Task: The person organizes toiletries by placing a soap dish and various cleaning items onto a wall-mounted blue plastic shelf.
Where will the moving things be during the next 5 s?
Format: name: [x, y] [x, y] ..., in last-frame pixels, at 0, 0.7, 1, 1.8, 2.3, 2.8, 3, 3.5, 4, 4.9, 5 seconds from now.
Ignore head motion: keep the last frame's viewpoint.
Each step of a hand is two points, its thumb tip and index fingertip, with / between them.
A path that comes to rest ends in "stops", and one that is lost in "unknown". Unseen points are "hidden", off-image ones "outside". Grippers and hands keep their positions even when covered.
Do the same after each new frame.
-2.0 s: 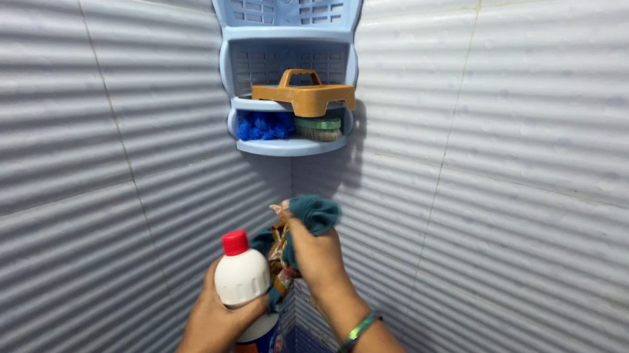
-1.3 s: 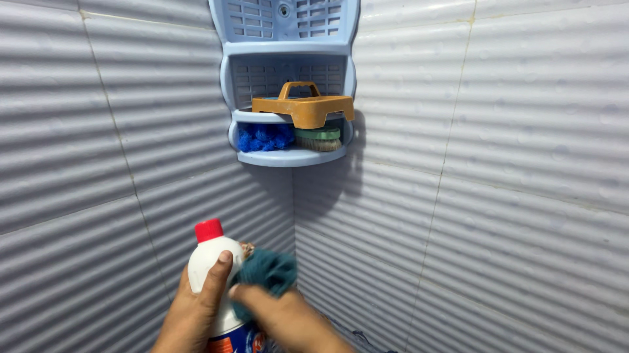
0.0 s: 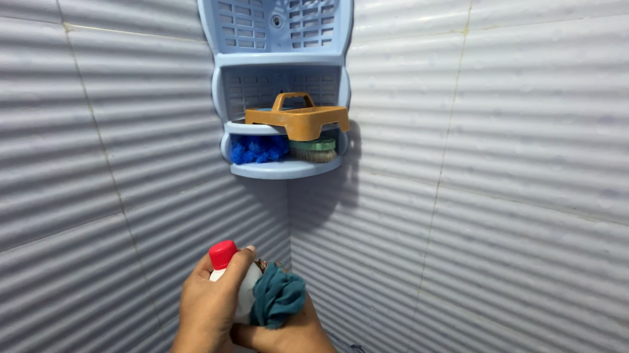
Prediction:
white bottle with red cap and blue label: [242, 309] [247, 302] [250, 295] [237, 266] [239, 264] [258, 255] [256, 261] [268, 275] [265, 274] [249, 271] [254, 270]
teal and floral cloth: [276, 295] [284, 284] [291, 270] [282, 297] [293, 284] [321, 290] [318, 298] [325, 311] [333, 305] [272, 301] [288, 300]
left hand: [249, 248]/[249, 256] [247, 239]/[250, 250] [233, 228]/[241, 236] [226, 224]/[220, 233] [246, 233]/[229, 242] [264, 226]/[253, 230] [275, 240]/[249, 230] [296, 253]/[257, 235] [289, 258]/[246, 243] [267, 253]/[250, 251] [268, 251]/[257, 255]
right hand: [229, 331]/[238, 274] [239, 328]/[240, 275] [245, 299]/[243, 267] [244, 287]/[254, 266] [253, 282]/[251, 267] [305, 259]/[277, 270] [299, 273]/[276, 282] [296, 284]/[283, 273] [297, 292]/[287, 293] [274, 284]/[277, 276] [274, 283]/[277, 275]

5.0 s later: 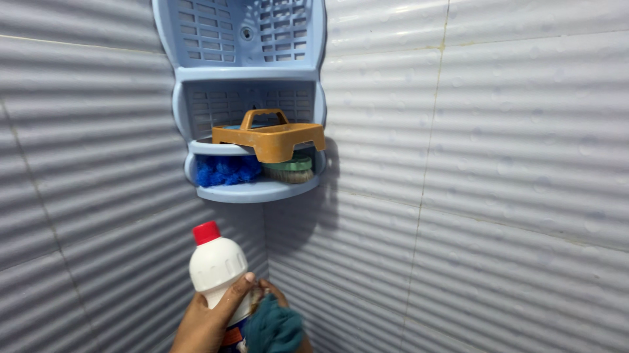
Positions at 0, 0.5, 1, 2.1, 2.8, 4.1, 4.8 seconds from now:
white bottle with red cap and blue label: [231, 294] [228, 300] [243, 289] [219, 197] [180, 99] outside outside
teal and floral cloth: [272, 325] [267, 326] [314, 319] [264, 209] [213, 46] outside outside
left hand: [247, 273]/[236, 276] [255, 284]/[228, 289] [244, 267]/[243, 271] [242, 177]/[221, 185] [204, 107]/[192, 95] outside outside
right hand: [257, 305]/[260, 296] [264, 308]/[268, 297] [277, 315]/[274, 310] [219, 224]/[233, 192] [131, 43]/[173, 53] outside outside

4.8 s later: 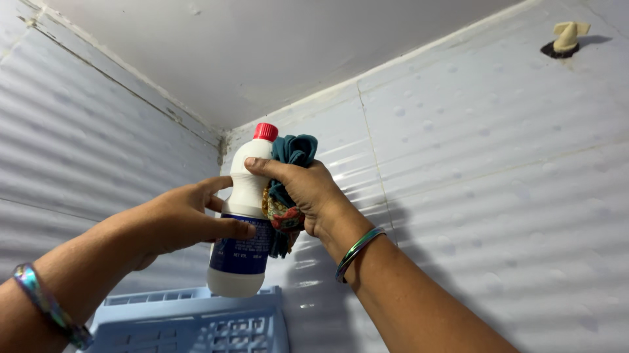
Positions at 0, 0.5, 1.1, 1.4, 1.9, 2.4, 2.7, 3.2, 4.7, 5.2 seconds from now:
white bottle with red cap and blue label: [247, 211] [232, 198] [228, 232] [223, 247] [217, 246] [223, 250] [224, 253] [226, 252] [203, 245] [203, 245]
teal and floral cloth: [289, 186] [267, 180] [257, 203] [251, 229] [243, 244] [250, 249] [249, 253] [250, 244] [248, 255] [205, 323]
left hand: [257, 231]/[238, 188] [239, 217]/[224, 174] [240, 241]/[227, 214] [231, 256]/[224, 239] [230, 258]/[219, 241] [237, 280]/[214, 259] [238, 280]/[210, 265] [238, 273]/[218, 273] [218, 215]/[256, 228] [170, 282]/[209, 302]
right hand: [253, 162]/[258, 173] [235, 162]/[244, 170] [232, 198]/[250, 189] [228, 227]/[238, 229] [223, 250]/[237, 243] [231, 252]/[240, 253] [230, 258]/[240, 257] [237, 255]/[248, 249] [256, 228]/[225, 228] [206, 293]/[168, 320]

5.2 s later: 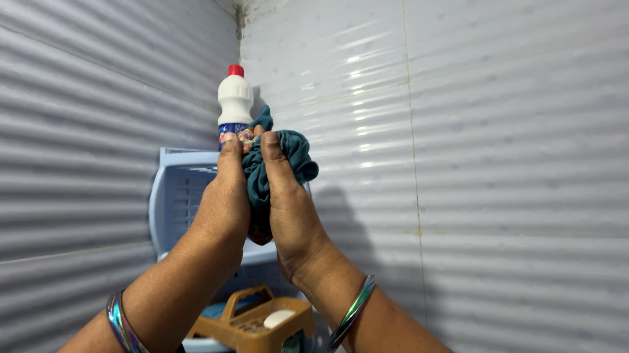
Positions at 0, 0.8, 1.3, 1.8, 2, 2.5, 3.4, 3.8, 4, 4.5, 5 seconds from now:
teal and floral cloth: [263, 173] [78, 286] hidden hidden hidden hidden hidden hidden hidden hidden hidden
left hand: [229, 135]/[255, 164] outside/[123, 198] unknown
right hand: [275, 137]/[234, 165] [56, 241]/outside unknown

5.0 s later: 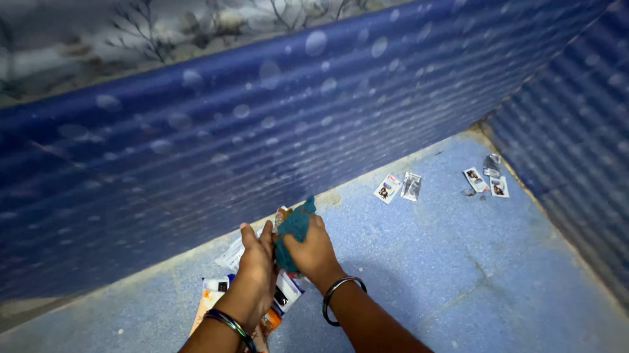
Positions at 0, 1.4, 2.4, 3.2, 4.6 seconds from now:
blue Surf Excel detergent packet: [241, 253] [271, 206] hidden hidden hidden
left hand: [243, 224]/[272, 224] [269, 201]/[295, 213] unknown
right hand: [287, 236]/[298, 217] [301, 215]/[291, 217] unknown

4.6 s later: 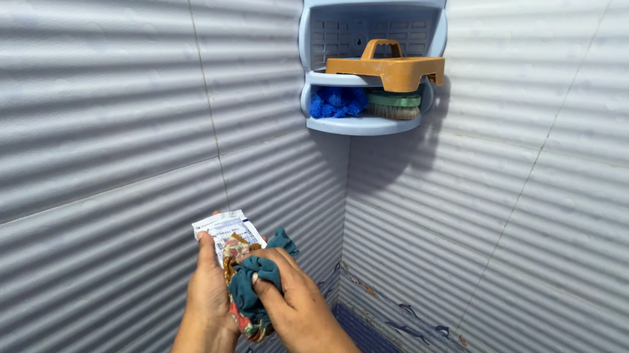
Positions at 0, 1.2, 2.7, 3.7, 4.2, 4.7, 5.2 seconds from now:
teal and floral cloth: [254, 281] [330, 245] [295, 219] [297, 203] [315, 235] [340, 231] [327, 237]
blue Surf Excel detergent packet: [231, 247] [261, 239] [268, 202] [282, 232] [266, 199] [289, 215] [292, 191]
left hand: [200, 232]/[230, 218] [246, 207]/[251, 205] [262, 177]/[295, 193] [271, 197]/[312, 205] [258, 188]/[294, 194] [273, 184]/[300, 196] [285, 181]/[273, 175]
right hand: [259, 280]/[248, 263] [326, 203]/[325, 213] [290, 197]/[291, 175] [299, 175]/[295, 162] [317, 232]/[327, 207] [350, 204]/[333, 207] [340, 204]/[313, 207]

